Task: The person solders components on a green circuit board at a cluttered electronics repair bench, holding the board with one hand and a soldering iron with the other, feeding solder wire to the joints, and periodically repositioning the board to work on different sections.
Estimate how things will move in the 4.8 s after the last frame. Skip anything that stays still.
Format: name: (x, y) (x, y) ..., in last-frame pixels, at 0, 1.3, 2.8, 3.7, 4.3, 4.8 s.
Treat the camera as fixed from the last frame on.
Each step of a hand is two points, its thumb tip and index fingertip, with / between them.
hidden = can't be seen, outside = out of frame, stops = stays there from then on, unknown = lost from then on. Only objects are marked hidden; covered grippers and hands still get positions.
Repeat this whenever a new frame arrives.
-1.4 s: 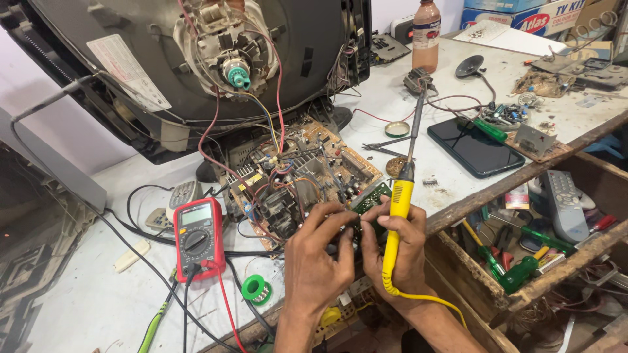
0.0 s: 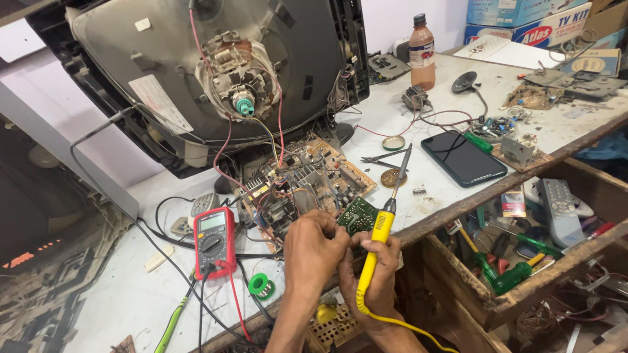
small green circuit board: (358, 218) (358, 216) (354, 210) (336, 211) (329, 212) (325, 211)
yellow soldering iron: (383, 225) (393, 205) (392, 198) (365, 181) (356, 182) (350, 181)
left hand: (342, 229)/(337, 232) (338, 225)/(335, 232) (333, 213)/(333, 208) (319, 213)/(318, 210) (311, 221)/(313, 217) (310, 217)/(311, 216)
right hand: (347, 249)/(366, 240) (358, 234)/(378, 222) (338, 239)/(375, 209) (332, 237)/(352, 191) (325, 238)/(344, 193) (322, 236)/(338, 193)

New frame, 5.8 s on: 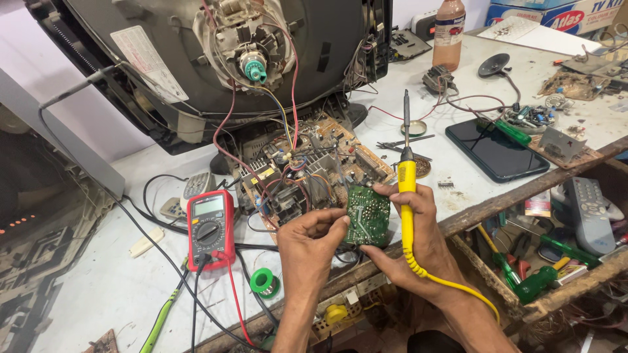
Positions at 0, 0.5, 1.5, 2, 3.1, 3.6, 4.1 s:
small green circuit board: (368, 216) (371, 217) (356, 225) (350, 234) stops
yellow soldering iron: (406, 178) (412, 179) (482, 249) (433, 259) (416, 246) (408, 243) (426, 240)
left hand: (345, 220)/(345, 212) (348, 220)/(346, 211) (332, 231)/(331, 214) (328, 237)/(327, 221) (322, 238)/(323, 220) stops
right hand: (362, 248)/(395, 198) (366, 251)/(399, 203) (545, 261)/(499, 235) (476, 250)/(443, 241) (449, 233)/(423, 227) (436, 230)/(415, 226) (469, 220)/(437, 218)

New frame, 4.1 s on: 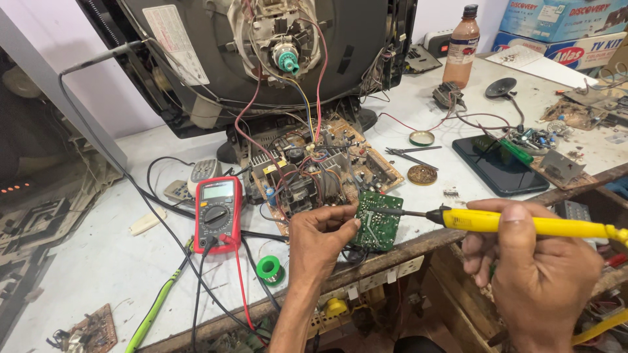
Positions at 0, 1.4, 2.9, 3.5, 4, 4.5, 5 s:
small green circuit board: (378, 221) (324, 260) (356, 239) stops
yellow soldering iron: (469, 220) (558, 223) (476, 189) (469, 196) (458, 195) (448, 192) (463, 192)
left hand: (356, 223)/(356, 206) (299, 261)/(300, 240) (331, 240)/(334, 224) stops
right hand: (515, 202)/(480, 202) outside/(583, 219) (501, 157)/(479, 174) (489, 164)/(473, 181) (474, 163)/(459, 182) (463, 160)/(449, 182) (479, 158)/(463, 179)

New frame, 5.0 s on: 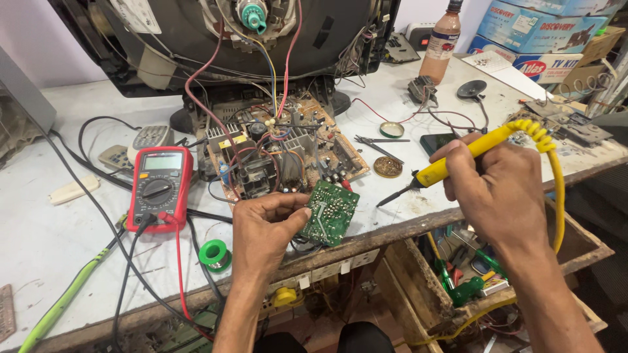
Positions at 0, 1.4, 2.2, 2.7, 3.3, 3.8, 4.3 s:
yellow soldering iron: (434, 173) (447, 172) (501, 191) (426, 262) (415, 268) stops
left hand: (307, 212)/(309, 197) (307, 212)/(308, 196) (307, 210)/(310, 195) (302, 210)/(303, 194) (295, 213)/(297, 197) stops
right hand: (453, 142)/(435, 161) (468, 141)/(448, 160) (557, 186)/(516, 189) (460, 257)/(443, 251) (447, 266)/(430, 257) (441, 267)/(426, 260) (445, 274)/(437, 254)

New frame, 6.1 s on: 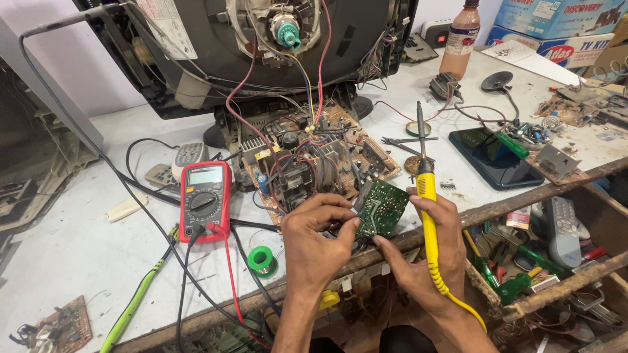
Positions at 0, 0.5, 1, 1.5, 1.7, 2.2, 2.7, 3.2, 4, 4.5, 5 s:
small green circuit board: (381, 209) (383, 207) (383, 211) (386, 214) (386, 215) (385, 215) (383, 216) (383, 216) (381, 215) (380, 216) (368, 220)
yellow soldering iron: (426, 189) (433, 185) (505, 262) (485, 291) (480, 288) (474, 284) (485, 285) (477, 283) (491, 287) (488, 289) outside
left hand: (354, 220)/(355, 211) (359, 213)/(359, 204) (358, 206)/(358, 198) (363, 208)/(361, 202) (362, 208)/(361, 203) (360, 209)/(361, 204) (358, 211)/(358, 205) (359, 210)/(358, 205) (359, 209)/(358, 203) (357, 210)/(358, 205) (347, 217)/(347, 212)
right hand: (377, 238)/(417, 198) (378, 238)/(417, 196) (535, 296)/(515, 255) (516, 303)/(487, 277) (510, 298)/(483, 274) (506, 294)/(479, 268) (522, 294)/(490, 267) (509, 289)/(483, 264) (532, 298)/(497, 270) (528, 294)/(494, 270) outside

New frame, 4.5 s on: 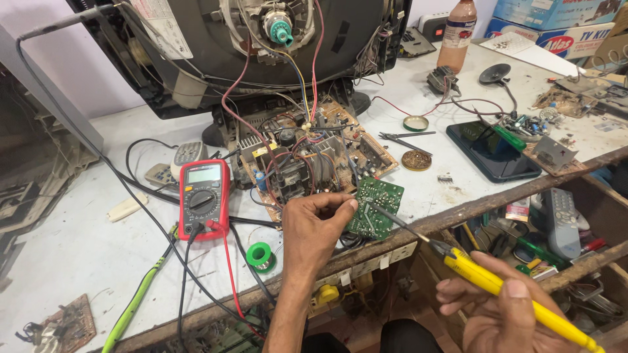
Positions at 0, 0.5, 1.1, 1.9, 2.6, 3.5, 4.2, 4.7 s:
small green circuit board: (375, 208) (364, 213) (383, 206) (412, 201) (407, 223) (403, 224) (407, 218) (404, 214)
yellow soldering iron: (474, 272) outside outside hidden hidden outside hidden hidden
lime green toothbrush: (141, 290) (141, 290) (141, 290) (141, 290) outside (470, 305) (435, 294) (427, 263)
left hand: (352, 203)/(353, 198) (343, 210)/(343, 206) (359, 206)/(357, 199) (390, 197)/(384, 192) (378, 225)/(379, 210) (375, 224)/(373, 207) (377, 222)/(377, 203) (375, 221)/(372, 201)
right hand: (518, 280)/(487, 258) outside outside (463, 186)/(470, 190) outside (475, 312)/(478, 293) (432, 312)/(436, 272) (430, 289)/(429, 253)

